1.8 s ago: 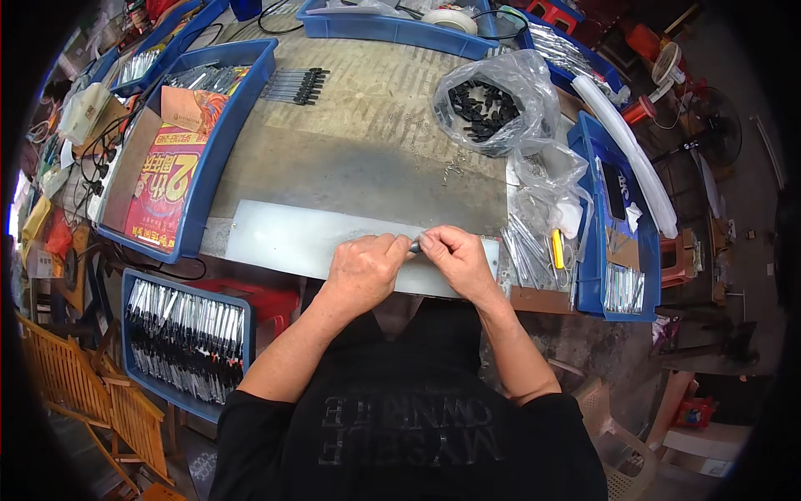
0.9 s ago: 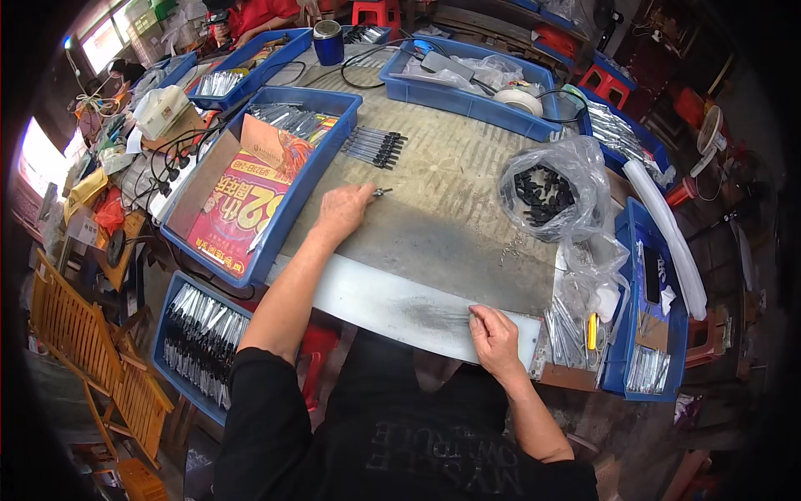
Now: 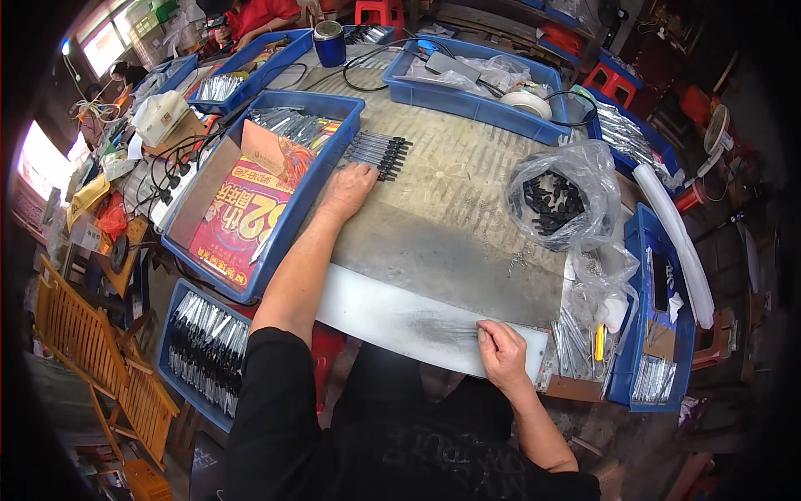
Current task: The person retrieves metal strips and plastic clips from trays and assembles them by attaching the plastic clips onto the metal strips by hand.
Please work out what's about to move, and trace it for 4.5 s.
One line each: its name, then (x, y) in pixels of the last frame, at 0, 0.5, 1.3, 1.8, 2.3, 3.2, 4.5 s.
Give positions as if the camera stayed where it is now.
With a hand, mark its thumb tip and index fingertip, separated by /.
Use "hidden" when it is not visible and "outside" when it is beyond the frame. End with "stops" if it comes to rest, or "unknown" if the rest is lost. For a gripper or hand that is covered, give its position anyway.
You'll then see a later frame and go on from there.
shiny metal strip: hidden hidden hidden (264, 244) (306, 207) (467, 345) (449, 352)
left hand: (367, 180)/(372, 177) (368, 184)/(371, 180) (274, 235)/(268, 234) (262, 216)/(260, 223) (285, 222)/(288, 227) (445, 355)/(449, 345) (459, 354)/(458, 347)
right hand: (481, 330)/(483, 323) (483, 332)/(483, 324) (486, 327)/(485, 320) (486, 326)/(485, 319) (487, 326)/(488, 319) (501, 324)/(488, 331) (573, 332)/(580, 331)

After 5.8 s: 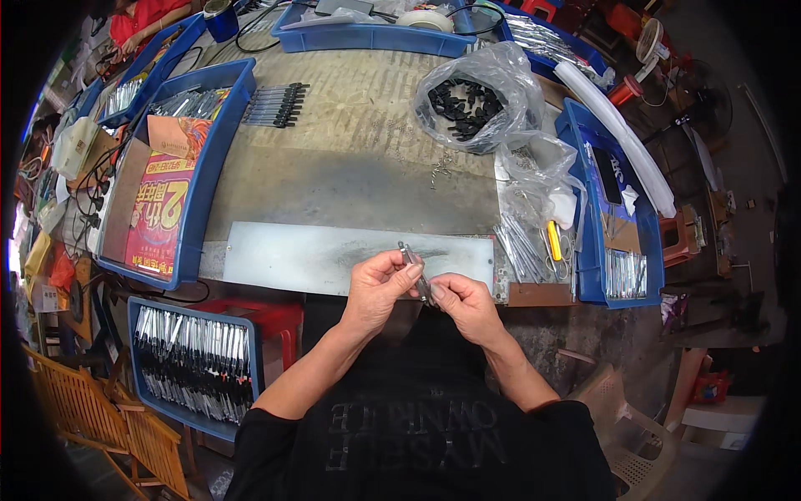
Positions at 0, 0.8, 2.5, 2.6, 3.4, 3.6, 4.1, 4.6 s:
shiny metal strip: (414, 272) (418, 276) (425, 269) (425, 268) (406, 245) stops
left hand: (418, 265)/(421, 263) (421, 271)/(426, 268) (428, 274)/(427, 263) (428, 272)/(427, 262) (407, 251)/(403, 243) stops
right hand: (431, 289)/(428, 291) (427, 293)/(428, 290) (436, 258)/(439, 261) (436, 256)/(439, 261) (474, 128)/(470, 126) (468, 133)/(460, 133) (474, 135)/(467, 134) (475, 134)/(466, 131)

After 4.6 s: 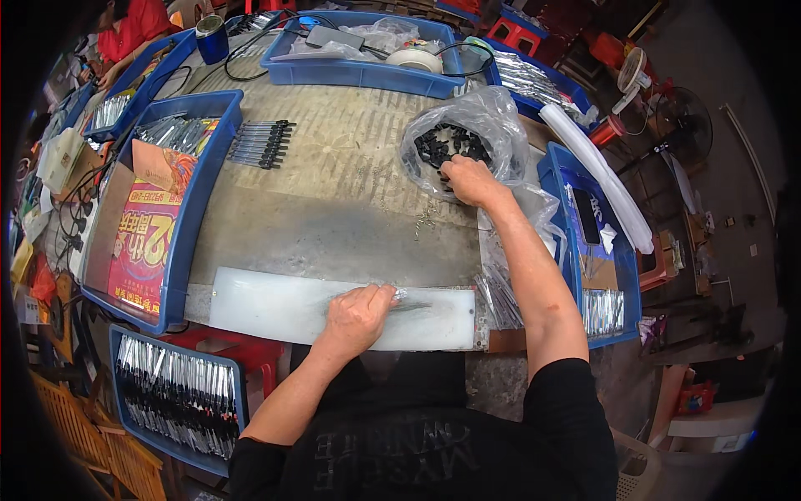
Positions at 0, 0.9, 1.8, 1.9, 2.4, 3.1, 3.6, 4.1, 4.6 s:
shiny metal strip: (392, 297) (393, 309) (396, 332) (397, 332) (395, 339) (396, 346) (397, 350) (394, 352) (399, 363)
black plastic clip: hidden (434, 282) (411, 328) (413, 330) (411, 336) (409, 343) (411, 348) (409, 350) (408, 363)
left hand: (392, 300)/(388, 294) (394, 314)/(384, 312) (397, 334)/(391, 331) (399, 336)/(390, 334) (398, 341)/(388, 342) (398, 349)/(391, 340) (400, 354)/(394, 347) (395, 356)/(391, 348) (394, 364)/(394, 357)
right hand: (457, 179)/(449, 176) (449, 267)/(446, 266) (428, 317)/(427, 317) (430, 319)/(429, 318) (431, 327)/(429, 325) (425, 339)/(425, 335) (425, 343)/(427, 340) (414, 355)/(413, 338) (411, 366)/(409, 351)

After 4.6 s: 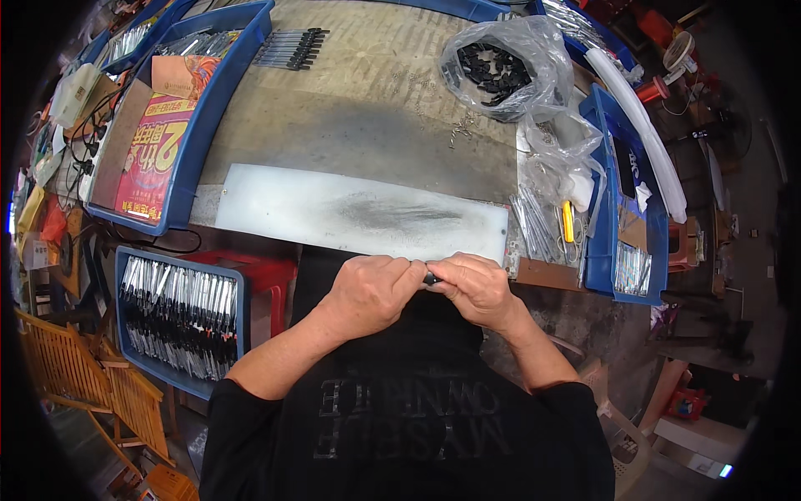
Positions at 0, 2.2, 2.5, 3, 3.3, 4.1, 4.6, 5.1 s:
shiny metal strip: (421, 278) (412, 216) stops
black plastic clip: (431, 279) (427, 216) stops
left hand: (415, 280)/(417, 269) (412, 222)/(404, 216) stops
right hand: (434, 283)/(434, 264) (472, 162)/(472, 155) (480, 144)/(482, 143) (475, 138)/(478, 141) (480, 140)/(480, 140) (441, 211)/(446, 211) (437, 208)/(449, 208) (466, 150)/(468, 148)

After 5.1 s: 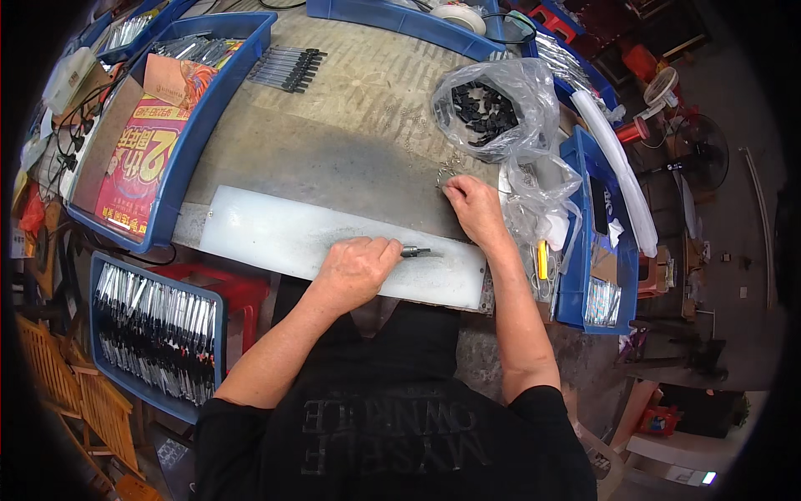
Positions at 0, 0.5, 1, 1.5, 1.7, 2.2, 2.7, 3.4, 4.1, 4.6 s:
shiny metal strip: (399, 253) (400, 252) (400, 252) (399, 252) (400, 252) (400, 251) (402, 252) (399, 251) (280, 127) (280, 102)
black plastic clip: (412, 252) (410, 252) (409, 251) (408, 252) (409, 251) (410, 250) (409, 252) (406, 251) (292, 124) (293, 103)
right hand: (450, 187)/(452, 185) (439, 181)/(443, 181) (418, 242)/(418, 239) (418, 246)/(421, 242) (421, 248)/(425, 244) (423, 257)/(425, 253) (422, 250)/(429, 245) (414, 249)/(418, 245) (421, 246)/(424, 239) (423, 248)/(425, 243)

